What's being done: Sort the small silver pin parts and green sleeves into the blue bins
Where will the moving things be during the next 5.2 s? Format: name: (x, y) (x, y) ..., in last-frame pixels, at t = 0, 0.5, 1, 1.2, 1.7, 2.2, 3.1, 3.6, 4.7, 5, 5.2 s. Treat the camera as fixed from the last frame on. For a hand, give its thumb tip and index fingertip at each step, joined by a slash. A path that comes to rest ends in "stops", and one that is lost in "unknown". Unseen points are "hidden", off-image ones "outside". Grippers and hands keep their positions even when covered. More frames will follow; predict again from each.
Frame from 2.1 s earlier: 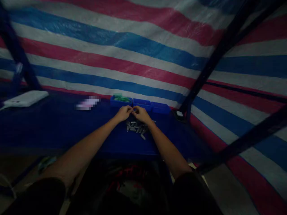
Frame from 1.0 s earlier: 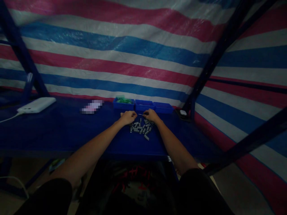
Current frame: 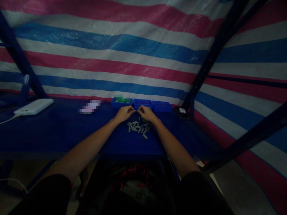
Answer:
thin silver pin: (136, 111) (141, 104) (155, 104) hidden hidden hidden hidden hidden hidden hidden hidden
small silver sleeve: hidden hidden (133, 119) (136, 112) (137, 112) (148, 101) hidden hidden hidden hidden hidden
small silver sleeve: hidden hidden hidden hidden hidden (133, 118) (134, 111) (146, 100) hidden hidden hidden
small silver sleeve: hidden hidden hidden hidden hidden hidden hidden (132, 120) (134, 110) (145, 101) (148, 102)
left hand: (135, 112)/(134, 112) (135, 115)/(140, 114) (135, 119)/(135, 119) (136, 112)/(136, 114) (136, 109)/(136, 108) (135, 119)/(135, 118) (134, 109)/(133, 114) (132, 120)/(131, 119) (133, 106)/(132, 114) (129, 124)/(131, 123) (130, 125)/(130, 125)
right hand: (138, 112)/(138, 111) (145, 103)/(145, 105) (156, 105)/(156, 105) (140, 109)/(139, 108) (137, 113)/(136, 112) (148, 103)/(148, 100) (136, 112)/(132, 109) (146, 101)/(145, 100) (135, 111)/(134, 110) (144, 101)/(146, 102) (147, 102)/(148, 101)

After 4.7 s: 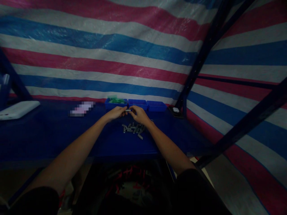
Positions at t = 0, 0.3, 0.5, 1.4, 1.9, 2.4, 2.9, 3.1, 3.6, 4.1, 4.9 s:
small silver sleeve: (128, 110) (139, 101) (142, 102) hidden hidden hidden hidden hidden hidden hidden hidden
small silver sleeve: hidden (125, 126) (126, 126) (128, 122) (129, 119) (128, 113) (127, 108) (127, 110) (128, 105) (137, 101) hidden
left hand: (127, 106)/(127, 114) (124, 125)/(126, 123) (125, 125)/(125, 125) (127, 122)/(126, 122) (127, 119)/(127, 121) (126, 112)/(127, 112) (126, 109)/(127, 108) (125, 110)/(126, 109) (126, 106)/(127, 106) (131, 110)/(131, 110) (132, 124)/(135, 124)
right hand: (129, 112)/(128, 110) (138, 101)/(140, 102) (141, 102)/(143, 101) (137, 114)/(136, 114) (137, 106)/(141, 104) (141, 108)/(143, 105) (142, 106)/(144, 106) (142, 107)/(144, 107) (135, 106)/(135, 101) (138, 102)/(138, 100) (142, 105)/(144, 108)

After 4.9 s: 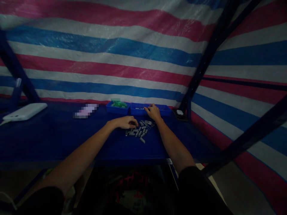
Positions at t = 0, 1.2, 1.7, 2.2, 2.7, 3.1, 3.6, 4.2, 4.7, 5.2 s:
small silver sleeve: (136, 126) (132, 118) (145, 106) hidden hidden hidden hidden hidden hidden hidden
small silver sleeve: hidden hidden (131, 129) (132, 124) (131, 117) (131, 112) (148, 107) hidden hidden hidden
small silver sleeve: (126, 133) (126, 133) (126, 133) (126, 133) (126, 133) (126, 133) (127, 125) (129, 117) (131, 112) (152, 108)
left hand: (135, 127)/(138, 127) (130, 117)/(130, 119) (133, 126)/(131, 125) (131, 122)/(134, 123) (133, 120)/(132, 121) (131, 115)/(132, 118) (127, 125)/(131, 125) (128, 120)/(129, 120) (130, 109)/(131, 115) (138, 126)/(141, 124)
right hand: (145, 108)/(147, 110) (133, 120)/(131, 117) (144, 106)/(146, 106) (141, 109)/(144, 109) (132, 113)/(132, 114) (132, 112)/(132, 112) (146, 108)/(147, 108) (130, 116)/(130, 114) (132, 113)/(131, 111) (151, 108)/(151, 107)

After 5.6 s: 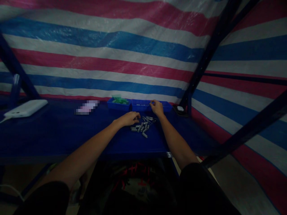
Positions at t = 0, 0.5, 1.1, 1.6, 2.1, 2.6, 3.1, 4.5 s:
small silver sleeve: (138, 120) (134, 117) (133, 107) (135, 107) (148, 102) hidden hidden hidden
small silver sleeve: hidden hidden hidden hidden (138, 121) (137, 114) (135, 108) hidden
left hand: (138, 121)/(139, 119) (131, 118)/(133, 119) (130, 106)/(133, 110) (134, 106)/(136, 110) (136, 121)/(137, 121) (136, 114)/(135, 115) (136, 109)/(135, 113) (132, 113)/(131, 117)
right hand: (150, 104)/(150, 102) (146, 107)/(147, 106) (135, 109)/(134, 105) (136, 106)/(136, 107) (148, 105)/(147, 103) (143, 106)/(144, 103) (136, 107)/(135, 107) (132, 114)/(130, 108)

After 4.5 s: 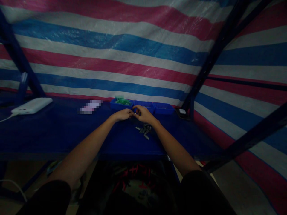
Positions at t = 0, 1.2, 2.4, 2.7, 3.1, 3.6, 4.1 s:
small silver sleeve: hidden hidden (139, 111) (136, 109) (147, 104) (157, 98) (158, 109)
left hand: (134, 114)/(133, 118) (135, 106)/(136, 113) (137, 111)/(137, 113) (136, 106)/(137, 112) (140, 117)/(143, 116) (141, 120)/(141, 120) (141, 119)/(141, 120)
right hand: (134, 115)/(132, 109) (136, 109)/(136, 109) (142, 108)/(141, 106) (138, 110)/(136, 109) (149, 102)/(149, 106) (155, 99)/(156, 97) (160, 113)/(157, 113)

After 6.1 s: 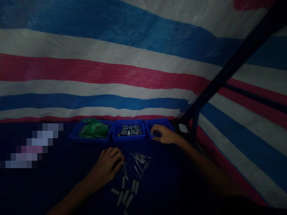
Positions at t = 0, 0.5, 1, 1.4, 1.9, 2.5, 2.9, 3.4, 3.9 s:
small silver sleeve: (152, 135) (150, 126) hidden hidden hidden hidden hidden hidden hidden
thin silver pin: hidden hidden (125, 161) (126, 165) (136, 150) hidden hidden hidden hidden
thin silver pin: hidden hidden hidden hidden (124, 168) (124, 159) (124, 161) (120, 159) (118, 161)
left hand: (123, 161)/(123, 162) (122, 160)/(122, 161) (121, 156)/(121, 154) (124, 164)/(123, 163) (125, 160)/(126, 157) (120, 161)/(123, 159) (120, 161)/(125, 153) (117, 156)/(117, 148) (116, 155)/(117, 149)
right hand: (153, 138)/(152, 135) (149, 128)/(149, 127) (136, 146)/(138, 145) (127, 169)/(127, 167) (144, 149)/(142, 148) (142, 138)/(148, 129) (139, 139)/(147, 130) (126, 157)/(129, 146) (123, 162)/(123, 159)

